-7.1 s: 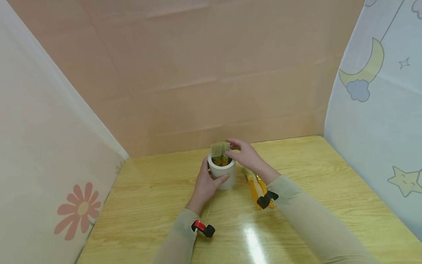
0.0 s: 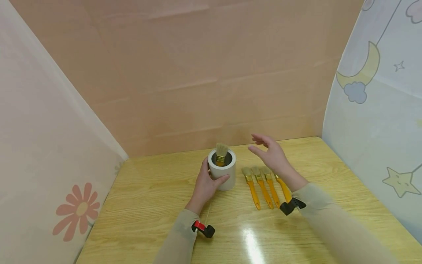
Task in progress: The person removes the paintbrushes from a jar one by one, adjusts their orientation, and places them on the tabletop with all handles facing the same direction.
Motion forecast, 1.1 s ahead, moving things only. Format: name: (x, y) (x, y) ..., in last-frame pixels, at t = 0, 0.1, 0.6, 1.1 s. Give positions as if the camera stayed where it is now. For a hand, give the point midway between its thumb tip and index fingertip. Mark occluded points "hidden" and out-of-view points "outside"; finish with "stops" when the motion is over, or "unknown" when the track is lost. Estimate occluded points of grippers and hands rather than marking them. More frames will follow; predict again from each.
right hand: (255, 141) (251, 141) (235, 144) (226, 147)

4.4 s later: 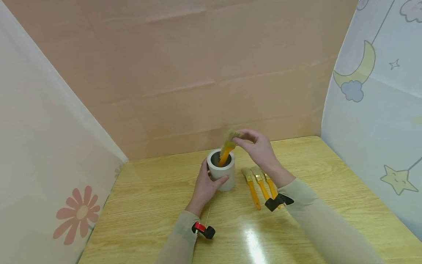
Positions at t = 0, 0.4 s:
wide paintbrush with orange handle: (228, 150) (235, 145)
right hand: (237, 138) (248, 132)

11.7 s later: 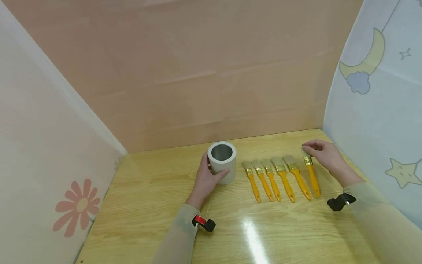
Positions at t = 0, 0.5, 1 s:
right hand: (309, 146) (309, 153) (307, 155)

